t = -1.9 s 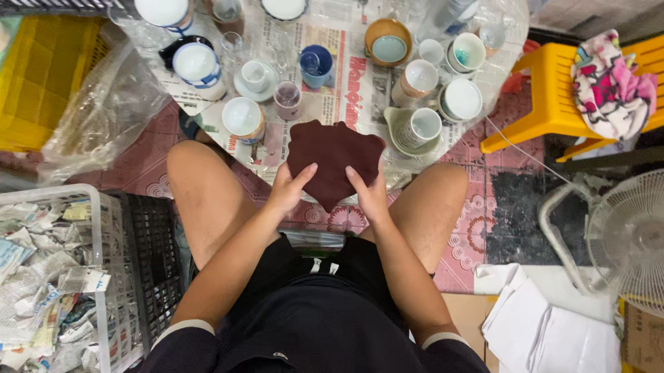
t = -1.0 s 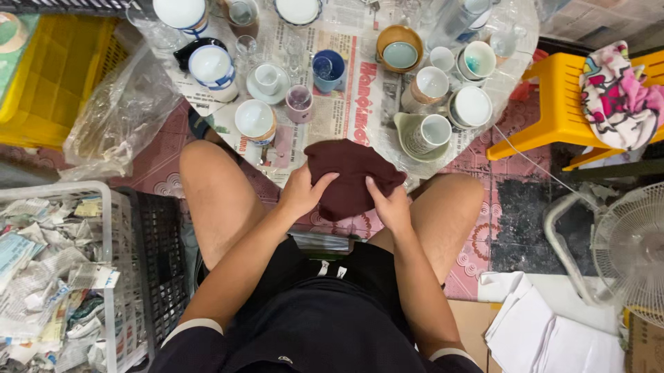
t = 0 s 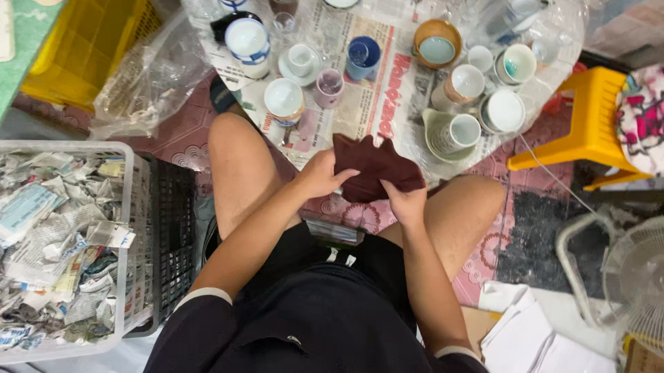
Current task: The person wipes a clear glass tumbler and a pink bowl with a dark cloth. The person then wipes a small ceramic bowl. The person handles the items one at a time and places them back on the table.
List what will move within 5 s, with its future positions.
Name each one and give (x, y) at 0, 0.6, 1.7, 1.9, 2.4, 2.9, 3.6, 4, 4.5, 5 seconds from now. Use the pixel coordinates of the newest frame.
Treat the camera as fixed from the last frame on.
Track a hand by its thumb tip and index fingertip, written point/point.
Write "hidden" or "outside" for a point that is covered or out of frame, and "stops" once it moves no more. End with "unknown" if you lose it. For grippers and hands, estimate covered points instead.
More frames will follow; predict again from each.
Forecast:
dark maroon cloth: (373, 169) (362, 176) (359, 157) (364, 158) (364, 155) (356, 157) (353, 153) (355, 150) (361, 148) (365, 147)
left hand: (358, 173)/(355, 157) (346, 156)/(346, 149) (345, 145)/(328, 150) (340, 143)/(333, 140) (340, 144)/(336, 139) (343, 154)/(341, 150) (344, 153)/(345, 139) (343, 153)/(343, 144) (339, 146)/(341, 135) (340, 149)/(342, 141)
right hand: (383, 178)/(390, 166) (384, 174)/(390, 163) (329, 183)/(351, 149) (327, 185)/(340, 159) (333, 170)/(356, 144) (357, 171)/(367, 158) (356, 168)/(367, 151) (358, 170)/(360, 166) (328, 178)/(345, 145) (328, 168)/(341, 136)

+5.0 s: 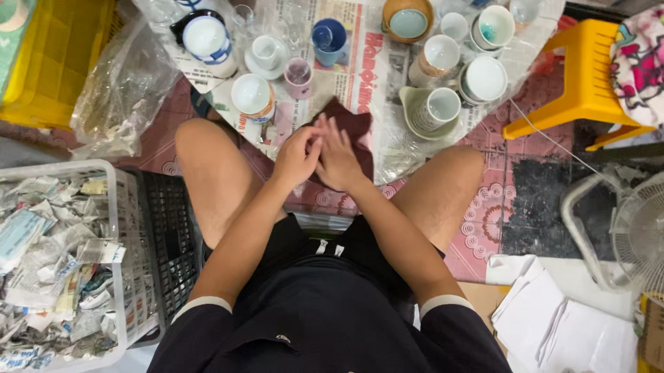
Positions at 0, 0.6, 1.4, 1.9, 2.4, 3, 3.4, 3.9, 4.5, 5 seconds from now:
dark maroon cloth: (348, 133) (343, 135) (346, 138) (344, 132) (346, 142) (347, 139) (339, 138) (338, 148) (329, 146) (329, 143)
left hand: (319, 140)/(320, 131) (319, 146)/(321, 133) (315, 139)/(322, 134) (314, 138)/(318, 130) (318, 135)/(312, 133) (321, 144)/(316, 144) (307, 133)/(306, 127) (307, 136)/(309, 127) (300, 137)/(301, 130) (309, 143)/(309, 136)
right hand: (312, 160)/(320, 125) (304, 177)/(321, 133) (329, 178)/(348, 144) (322, 185)/(325, 141) (329, 187)/(331, 149) (325, 182)/(340, 147) (314, 182)/(318, 150) (337, 167)/(350, 139) (337, 171)/(343, 147) (323, 172)/(325, 146)

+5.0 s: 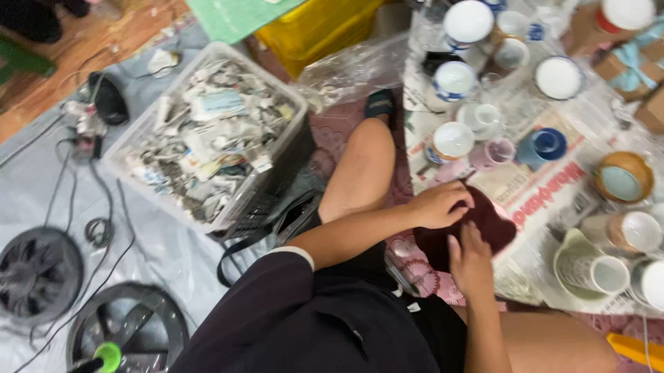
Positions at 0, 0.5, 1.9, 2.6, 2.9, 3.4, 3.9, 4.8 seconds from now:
left hand: (464, 212)/(468, 207) (464, 224)/(469, 219) (466, 216)/(476, 209) (469, 215)/(480, 208) (466, 216)/(476, 209) (464, 234)/(480, 218) (461, 240)/(479, 221) (460, 247)/(479, 225)
right hand: (451, 240)/(467, 222) (453, 242)/(467, 223) (466, 248)/(499, 234) (470, 236)/(509, 225) (444, 230)/(478, 209) (483, 222)/(509, 212) (457, 237)/(488, 228) (455, 247)/(484, 235)

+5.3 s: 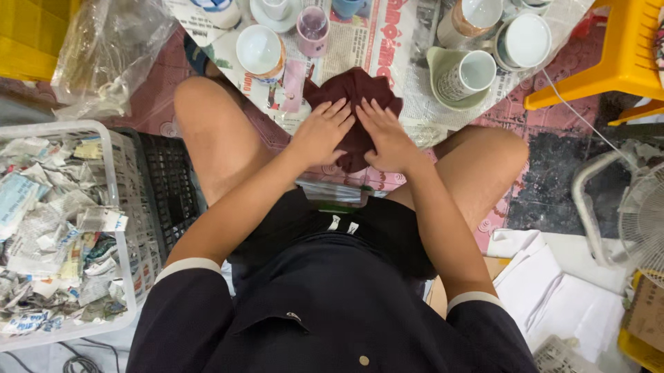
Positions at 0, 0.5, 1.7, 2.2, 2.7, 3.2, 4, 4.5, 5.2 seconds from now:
dark maroon cloth: (354, 109) (367, 95) (343, 98) (340, 91) (339, 80) (401, 106) (408, 112) (411, 110) (395, 109)
pink bowl: hidden (357, 84) (324, 100) (321, 104) (343, 69) outside outside outside outside
left hand: (342, 156)/(351, 117) (357, 130)/(374, 111) (316, 97)/(341, 86) (303, 91)/(339, 82) (279, 72)/(323, 53) outside outside outside outside
right hand: (370, 153)/(359, 107) (383, 125)/(374, 98) (352, 108)/(366, 66) (365, 103)/(373, 41) (383, 127)/(362, 93) (441, 107)/(433, 93) (431, 108)/(420, 97) (423, 109)/(415, 95) (408, 107)/(397, 92)

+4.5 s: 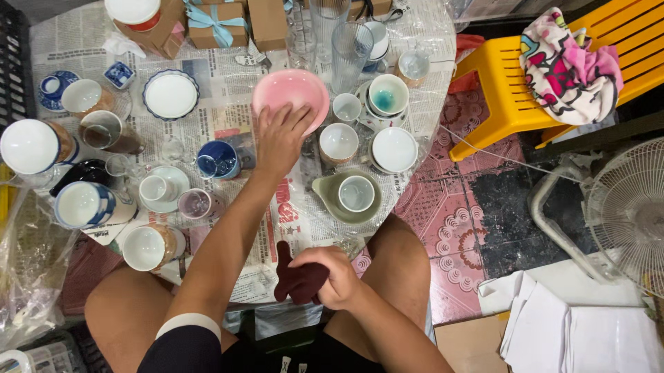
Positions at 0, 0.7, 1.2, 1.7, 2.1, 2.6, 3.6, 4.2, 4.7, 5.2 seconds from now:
dark maroon cloth: (298, 278) (285, 280) (296, 278) (226, 353) outside (202, 346) (244, 321) (247, 287) (303, 256) (171, 352)
pink bowl: (290, 102) (290, 101) (254, 119) stops
small orange and white ceramic bowl: (146, 248) (146, 248) (146, 248) (146, 248) (146, 248) (146, 248) (146, 248) (131, 259) (216, 292) hidden
left hand: (304, 134)/(314, 110) (302, 138)/(311, 110) (282, 216)/(287, 198) outside outside outside/(135, 372) (144, 295)/(93, 294) (147, 281)/(52, 282) (216, 350)/(176, 294) (238, 323)/(219, 310)
right hand: (310, 269)/(296, 264) (298, 270)/(281, 265) (313, 260)/(297, 254) (258, 302)/(244, 298) outside/(196, 353) (247, 298)/(242, 299) (256, 304)/(243, 294) (271, 267)/(250, 261) (334, 221)/(322, 209) outside/(172, 365)

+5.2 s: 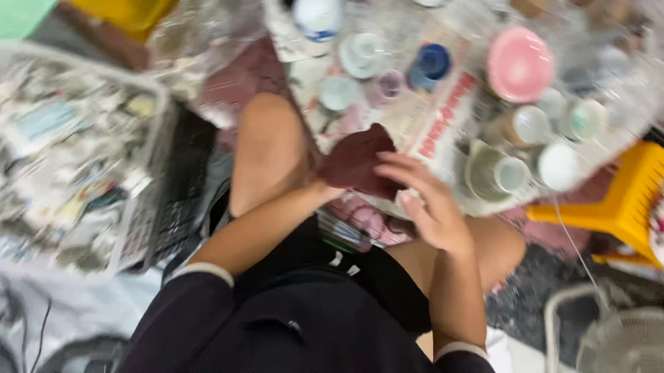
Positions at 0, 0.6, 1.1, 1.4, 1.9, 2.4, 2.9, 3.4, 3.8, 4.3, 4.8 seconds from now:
dark maroon cloth: (359, 163) (368, 155) (322, 221) (368, 184) (333, 236) (279, 270) (267, 280) (276, 287) (302, 268) (289, 285) (295, 258)
small orange and white ceramic bowl: hidden hidden (333, 188) (349, 199) (333, 203) (287, 227) (270, 226) (282, 231) (278, 229) (291, 233) (270, 232)
left hand: (390, 188)/(394, 166) (388, 162)/(393, 172) (317, 160)/(343, 176) (317, 193)/(336, 187) (303, 238)/(303, 204) (269, 269)/(275, 237) (244, 295)/(235, 237) (254, 297)/(261, 269) (263, 314)/(235, 240) (261, 277)/(266, 234) (245, 314)/(218, 260)
right hand: (400, 191)/(385, 167) (388, 177)/(387, 154) (346, 236)/(335, 204) (334, 234)/(327, 216) (343, 231)/(327, 213) (282, 280)/(263, 260) (269, 274)/(257, 255) (280, 289)/(259, 276) (299, 256)/(266, 231) (291, 283)/(269, 265) (291, 226)/(275, 222)

